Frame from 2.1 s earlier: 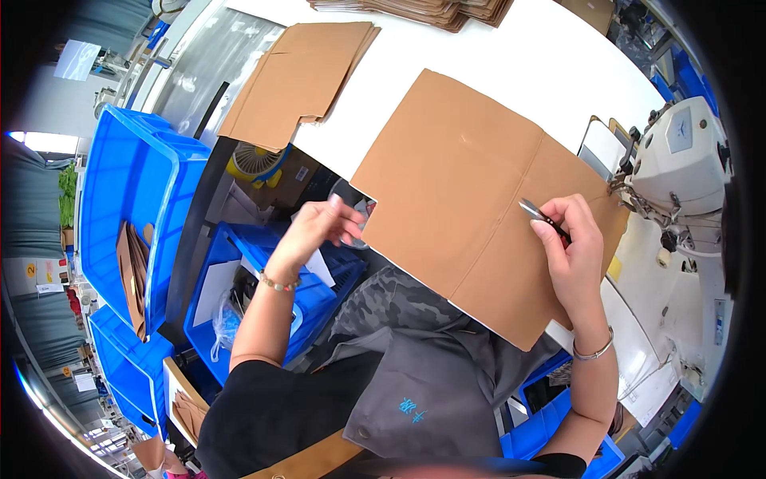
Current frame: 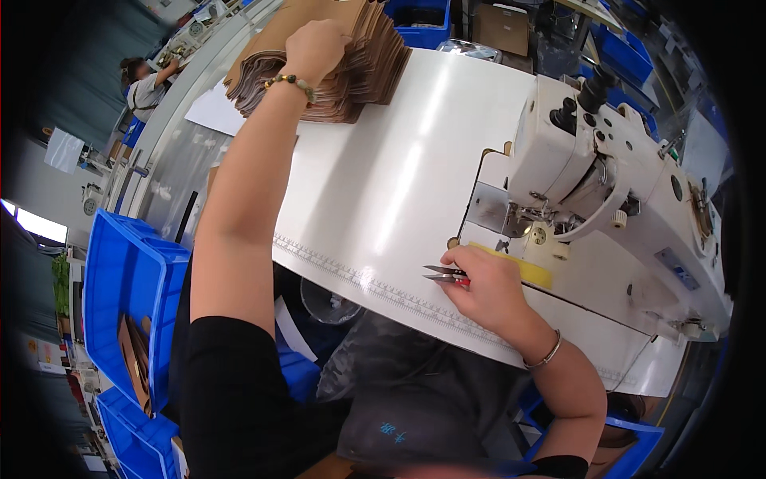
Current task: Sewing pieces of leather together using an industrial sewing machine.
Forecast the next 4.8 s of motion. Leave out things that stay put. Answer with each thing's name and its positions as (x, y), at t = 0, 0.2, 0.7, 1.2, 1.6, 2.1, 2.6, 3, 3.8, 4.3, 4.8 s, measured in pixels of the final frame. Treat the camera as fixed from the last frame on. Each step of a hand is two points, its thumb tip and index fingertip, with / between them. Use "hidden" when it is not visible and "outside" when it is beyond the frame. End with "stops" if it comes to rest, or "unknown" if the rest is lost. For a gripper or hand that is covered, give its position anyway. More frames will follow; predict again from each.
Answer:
red-handled thread snips: (449, 275) (446, 278) (445, 277) (434, 297) (464, 277) (591, 302) (522, 240) (511, 265) (514, 267) (548, 285) hidden
brown leather panel: (293, 26) (291, 27) (290, 24) (368, 107) (402, 210) (491, 233) (498, 231) (497, 227) (499, 223) (503, 217) (500, 210)
left hand: (346, 36)/(339, 39) (345, 33)/(337, 36) (337, 29)/(330, 35) (382, 192)/(382, 184) (395, 258)/(403, 217) (463, 296)/(482, 242) (480, 279)/(494, 236) (486, 237)/(499, 227) (487, 254)/(499, 219) (491, 272)/(504, 215) (495, 270)/(507, 219)
right hand: (444, 281)/(448, 263) (443, 283)/(447, 266) (442, 281)/(447, 266) (449, 277)/(446, 257) (487, 274)/(485, 260) (591, 302)/(588, 273) (530, 238)/(534, 231) (511, 258)/(510, 244) (524, 258)/(521, 230) (556, 275)/(558, 258) unknown

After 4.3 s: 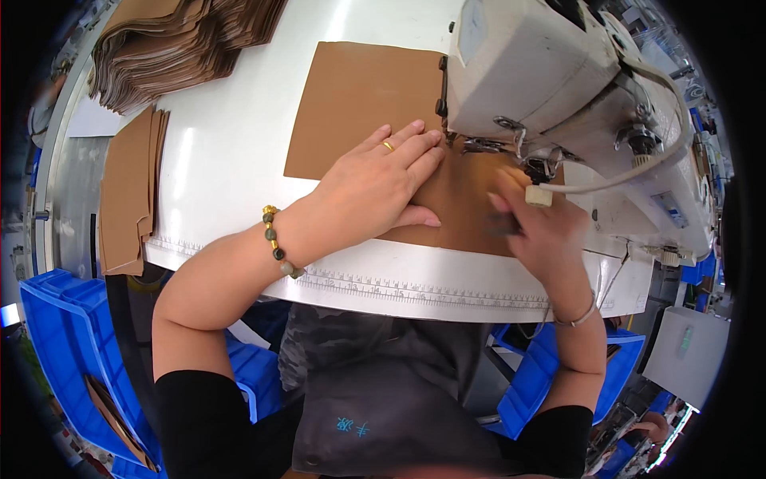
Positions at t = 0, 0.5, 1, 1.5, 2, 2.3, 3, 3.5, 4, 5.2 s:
red-handled thread snips: (505, 223) hidden hidden hidden hidden hidden hidden (471, 202) (458, 197) (490, 193)
brown leather panel: (437, 150) (441, 141) (446, 142) (445, 143) (445, 142) (446, 142) (442, 144) (431, 150) (432, 150) (429, 134)
left hand: (434, 219)/(438, 148) (438, 216)/(442, 152) (439, 216)/(442, 152) (438, 216)/(442, 153) (438, 214)/(441, 152) (441, 213)/(443, 152) (433, 212)/(440, 150) (433, 216)/(437, 146) (430, 212)/(436, 150) (436, 198)/(433, 138)
right hand: (512, 210)/(513, 191) (714, 235)/(718, 232) (712, 248)/(706, 246) (710, 255)/(702, 246) (711, 250)/(699, 252) (712, 250)/(701, 249) (706, 259)/(705, 259) (489, 176)/(469, 148) (476, 176)/(464, 152) (486, 194)/(473, 173)

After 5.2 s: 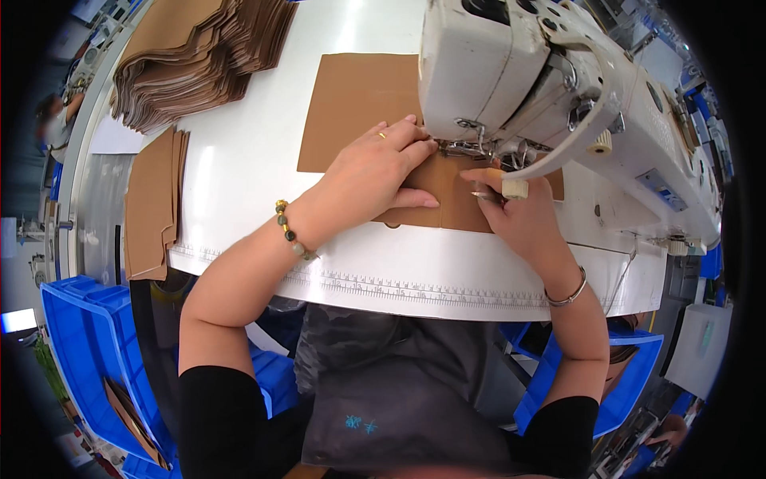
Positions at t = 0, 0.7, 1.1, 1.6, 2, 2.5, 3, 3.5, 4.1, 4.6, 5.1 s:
red-handled thread snips: (488, 195) (445, 235) (399, 240) (379, 247) (375, 244) (395, 217) (403, 214) (396, 217) (395, 206) (420, 204) (416, 214)
brown leather panel: (431, 144) (372, 233) (373, 232) (369, 232) (369, 232) (369, 232) (369, 232) (369, 232) (369, 232) (379, 251) (130, 218)
left hand: (434, 203)/(429, 147) (344, 303)/(346, 253) (342, 246)/(336, 238) (343, 248)/(339, 233) (329, 250)/(319, 240) (231, 296)/(219, 292) (222, 282)/(236, 291) (229, 229)/(211, 216) (227, 217)/(219, 200) (280, 265)/(259, 220) (49, 209)/(48, 200)
right hand: (485, 197)/(470, 177) (449, 246)/(448, 224) (404, 251)/(408, 230) (381, 258)/(391, 243) (382, 250)/(391, 240) (396, 223)/(406, 213) (400, 219)/(410, 208) (394, 224)/(404, 214) (394, 214)/(402, 204) (391, 220)/(404, 198) (397, 224)/(408, 208)

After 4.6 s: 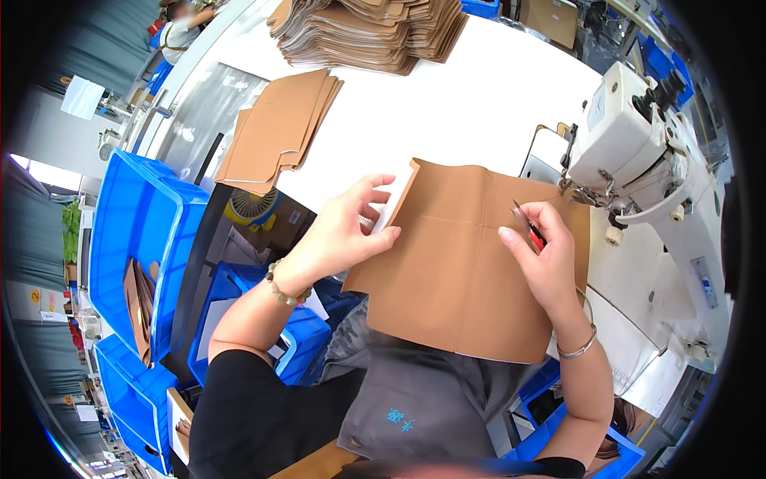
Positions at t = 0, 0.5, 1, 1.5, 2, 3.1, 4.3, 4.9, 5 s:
red-handled thread snips: (530, 228) (526, 233) (520, 233) (515, 238) (515, 239) (509, 242) (502, 248) stops
brown leather panel: (469, 257) (252, 127) (273, 127) (274, 115) (279, 135) (280, 129) (283, 122) (194, 69) (209, 77)
left hand: (395, 228)/(389, 183) (168, 81)/(169, 75) (302, 106)/(286, 103) (283, 93)/(277, 98) (311, 135)/(311, 134) (309, 128)/(306, 128) (325, 110)/(323, 115) (178, 38)/(174, 38) (219, 41)/(218, 39)
right hand: (504, 231)/(519, 218) (508, 236)/(522, 226) (506, 237)/(517, 228) (504, 241)/(514, 233) (506, 242)/(514, 231) (505, 244)/(512, 237) stops

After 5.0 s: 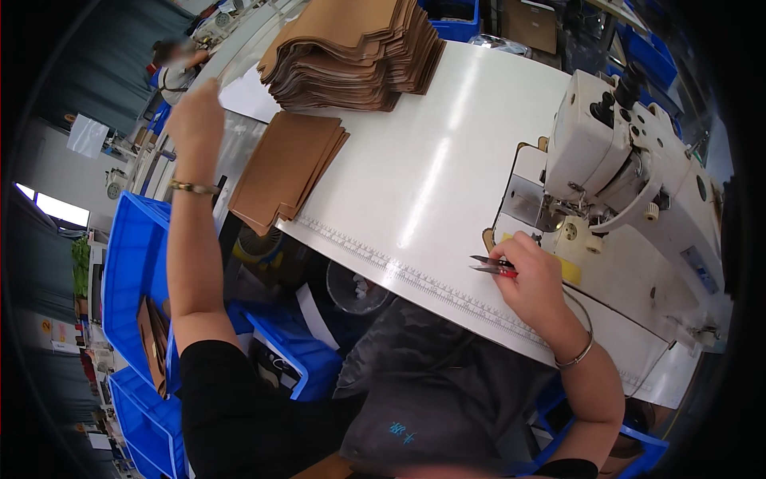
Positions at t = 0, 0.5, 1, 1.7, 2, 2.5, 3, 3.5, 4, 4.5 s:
brown leather panel: (207, 125) (282, 165) (264, 153) (288, 168) (294, 170) stops
brown leather panel: (335, 22) (335, 22) (335, 22) (335, 22) (335, 22) (335, 14) (332, 16) (346, 22) (347, 20) outside
left hand: (214, 92)/(214, 89) (309, 161)/(309, 157) (247, 133)/(243, 137) (331, 172)/(313, 168) (360, 93)/(350, 81) (386, 26)/(371, 32) (382, 32)/(378, 35) (378, 56)/(377, 52) (392, 40)/(383, 47) (384, 30)/(375, 28)

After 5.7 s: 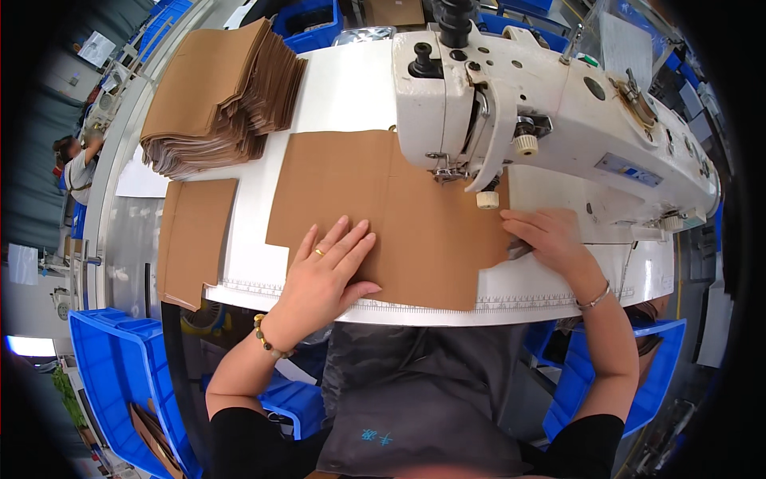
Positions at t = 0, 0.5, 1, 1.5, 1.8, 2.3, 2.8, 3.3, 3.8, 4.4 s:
red-handled thread snips: (519, 248) (464, 215) (461, 216) (452, 242) (450, 226) (456, 222) hidden hidden hidden (711, 261)
brown leather panel: (385, 216) (413, 209) (430, 198) (429, 200) (426, 191) (419, 186) (407, 185) stops
left hand: (372, 288)/(370, 238) (405, 270)/(401, 216) (433, 253)/(425, 196) (410, 206)/(424, 194) (403, 202)/(412, 191) (432, 243)/(429, 194) (438, 243)/(437, 192) (439, 244)/(437, 193) (439, 244)/(438, 193) (433, 243)/(435, 195)
right hand: (522, 230)/(509, 224) (471, 201)/(476, 199) (471, 208)/(473, 203) (458, 231)/(447, 208) (465, 231)/(453, 193) (457, 215)/(447, 184) unknown

